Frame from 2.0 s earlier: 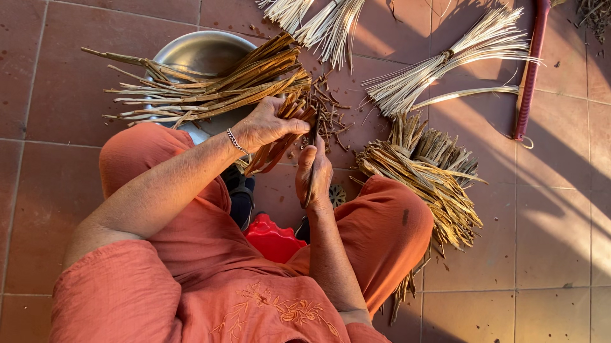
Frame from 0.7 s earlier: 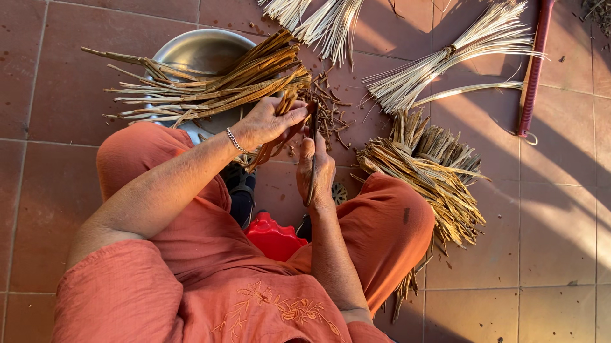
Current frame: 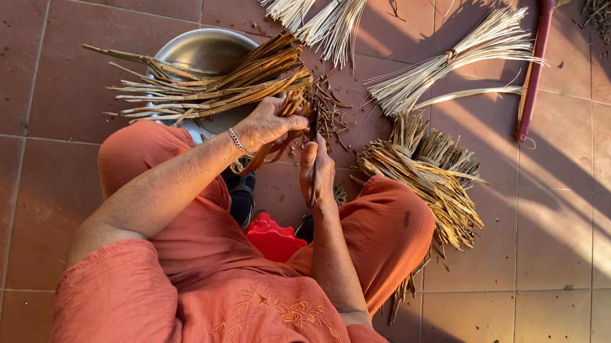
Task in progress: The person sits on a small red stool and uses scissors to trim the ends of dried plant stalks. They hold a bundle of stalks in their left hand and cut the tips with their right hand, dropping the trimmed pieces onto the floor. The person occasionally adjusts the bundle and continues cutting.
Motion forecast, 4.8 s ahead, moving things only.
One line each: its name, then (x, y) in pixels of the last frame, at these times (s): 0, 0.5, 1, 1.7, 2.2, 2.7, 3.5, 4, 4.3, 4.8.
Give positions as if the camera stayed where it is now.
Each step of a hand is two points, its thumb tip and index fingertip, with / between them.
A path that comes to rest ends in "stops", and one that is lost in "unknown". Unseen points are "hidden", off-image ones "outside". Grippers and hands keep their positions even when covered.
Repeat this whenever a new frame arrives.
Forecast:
dark metal scissors: (314, 152) (324, 146) (325, 148) (325, 147) (321, 148) (305, 137) (302, 143) (306, 142) (305, 141) (301, 146)
handful of brown dried stalks: (278, 131) (258, 101) (169, 37) (242, 111) (239, 90) (250, 110) (261, 128) stops
left hand: (306, 122)/(304, 119) (282, 83)/(286, 91) (230, 25)/(228, 17) (292, 88)/(286, 81) (286, 69)/(283, 62) (282, 94)/(278, 96) (292, 115)/(284, 120) (296, 116)/(293, 117) (293, 113)/(290, 101) (290, 121)/(290, 105)
right hand: (311, 143)/(310, 130) (329, 140)/(314, 132) (334, 138)/(317, 132) (331, 136)/(316, 135) (319, 138)/(312, 138) (302, 129)/(295, 120) (297, 135)/(290, 132) (307, 132)/(292, 130) (305, 137)/(293, 127) (294, 134)/(295, 128)

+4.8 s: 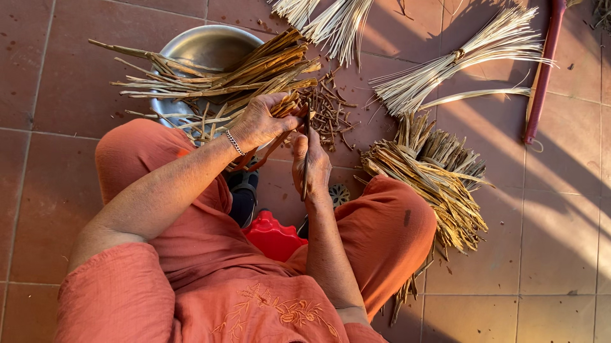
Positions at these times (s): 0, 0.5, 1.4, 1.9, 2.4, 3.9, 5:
dark metal scissors: (306, 148) (325, 142) (335, 144) (331, 145) (309, 142) (323, 143) (325, 145)
handful of brown dried stalks: (265, 131) (258, 117) (242, 102) (245, 92) (263, 125) (243, 98) (258, 108)
left hand: (296, 122)/(296, 105) (286, 105)/(282, 100) (289, 81)/(287, 72) (291, 73)/(285, 67) (299, 114)/(297, 105) (278, 63)/(272, 67) (292, 91)/(284, 77)
right hand: (300, 135)/(300, 129) (336, 135)/(314, 132) (353, 133)/(327, 130) (346, 133)/(323, 132) (304, 135)/(297, 129) (333, 134)/(311, 135) (331, 134)/(315, 133)

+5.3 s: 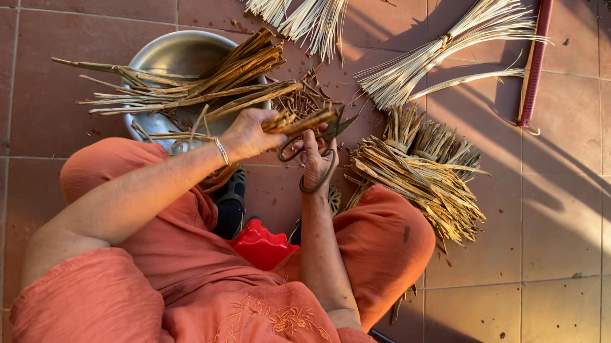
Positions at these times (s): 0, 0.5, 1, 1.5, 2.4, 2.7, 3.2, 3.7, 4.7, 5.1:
dark metal scissors: (323, 145) (320, 144) (298, 148) (297, 149) (315, 145) (316, 141) (305, 139) (292, 143) (292, 144) (319, 149)
handful of brown dried stalks: (253, 138) (262, 145) (249, 136) (249, 132) (181, 90) (215, 106) (226, 98) (248, 129) (250, 135) (247, 124)
left hand: (285, 142)/(286, 129) (304, 127)/(298, 119) (291, 110)/(290, 106) (292, 114)/(291, 111) (249, 79)/(249, 78) (260, 90)/(260, 84) (275, 75)/(268, 69) (283, 114)/(276, 110) (288, 117)/(286, 116) (286, 119)/(276, 122)
right hand: (310, 135)/(316, 125) (302, 138)/(313, 127) (301, 137)/(288, 124) (294, 141)/(285, 138) (334, 133)/(308, 130) (332, 127)/(309, 126) (305, 125)/(292, 129) (287, 134)/(281, 134) (289, 138)/(281, 142) (344, 135)/(315, 132)

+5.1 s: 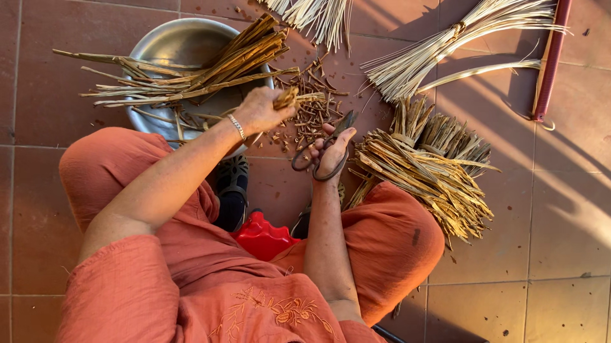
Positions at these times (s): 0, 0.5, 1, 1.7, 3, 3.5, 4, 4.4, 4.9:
dark metal scissors: (328, 145) (329, 145) (324, 140) (298, 144) (298, 144) (301, 141) (316, 138) stops
handful of brown dried stalks: (256, 116) (250, 111) (270, 100) (254, 132) (253, 132) (253, 134) (197, 60) (220, 88) (245, 96)
left hand: (295, 113)/(285, 115) (304, 94)/(303, 88) (306, 90)/(303, 81) (294, 108)/(292, 109) (290, 114)/(289, 112) (290, 121)/(286, 122) (248, 49)/(242, 27) (281, 75)/(283, 71) (295, 83)/(289, 83)
right hand: (355, 132)/(325, 126) (333, 127)/(325, 128) (320, 126)/(313, 131) (294, 137)/(290, 133) (293, 137)/(286, 134) (301, 138)/(291, 145) (332, 125)/(306, 127) (334, 123)/(310, 127) (318, 124)/(301, 129)

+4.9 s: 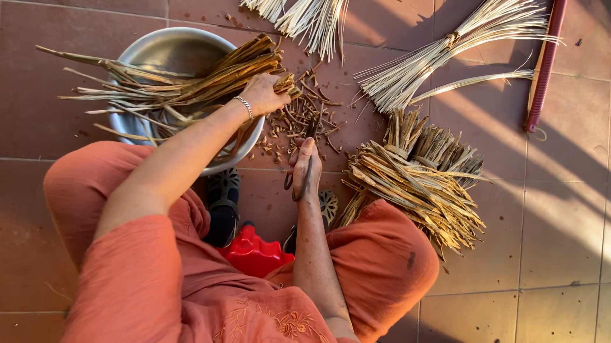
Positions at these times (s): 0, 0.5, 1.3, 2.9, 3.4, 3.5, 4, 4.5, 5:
dark metal scissors: (308, 152) (296, 157) (295, 160) (300, 161) (283, 177) (287, 176) (285, 171) (283, 167) (283, 174)
handful of brown dried stalks: (239, 110) (244, 154) (246, 153) hidden hidden hidden (435, 133) (407, 170) (404, 182)
left hand: (289, 98)/(283, 97) (287, 121)/(283, 121) (290, 120)/(281, 127) unknown
right hand: (311, 140)/(295, 143) (293, 151)/(287, 147) (288, 153)/(285, 150) (288, 145)/(295, 152) (271, 181)/(286, 172) (274, 180)/(290, 171) (272, 179)/(285, 173) (267, 185)/(280, 178) (263, 193)/(275, 185)

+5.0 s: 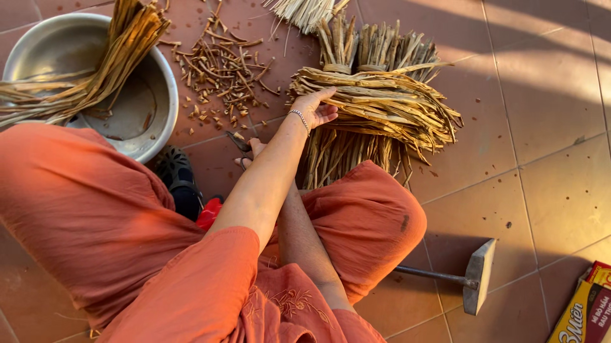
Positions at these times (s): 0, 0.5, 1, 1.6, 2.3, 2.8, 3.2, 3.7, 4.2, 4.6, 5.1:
dark metal scissors: (243, 146) (237, 152) (234, 149) (235, 140) (227, 135) (239, 128) (245, 110) (225, 123) (234, 145) (234, 150) (236, 142)
bundle of long tan dried stalks: (86, 88) (86, 88) (83, 95) (95, 93) (56, 132) (109, 156) (106, 156) (76, 171) stops
left hand: (332, 87)/(329, 94) (237, 73)/(235, 73) (156, 70)/(133, 49) (167, 72)/(140, 48) (130, 86)/(119, 71) (177, 132)/(149, 97) (196, 105)/(191, 103) (191, 89)/(193, 88) (206, 108)/(207, 108) (209, 114)/(211, 114) (216, 117)/(218, 118)
right hand: (229, 174)/(241, 160) (224, 156)/(237, 146) (215, 147)/(232, 137) (220, 142)/(239, 130) (204, 129)/(224, 116) (219, 118)/(232, 109) (234, 101)/(237, 98) (227, 112)/(215, 112) (221, 141)/(224, 126) (219, 149)/(229, 135) (221, 142)/(227, 135)

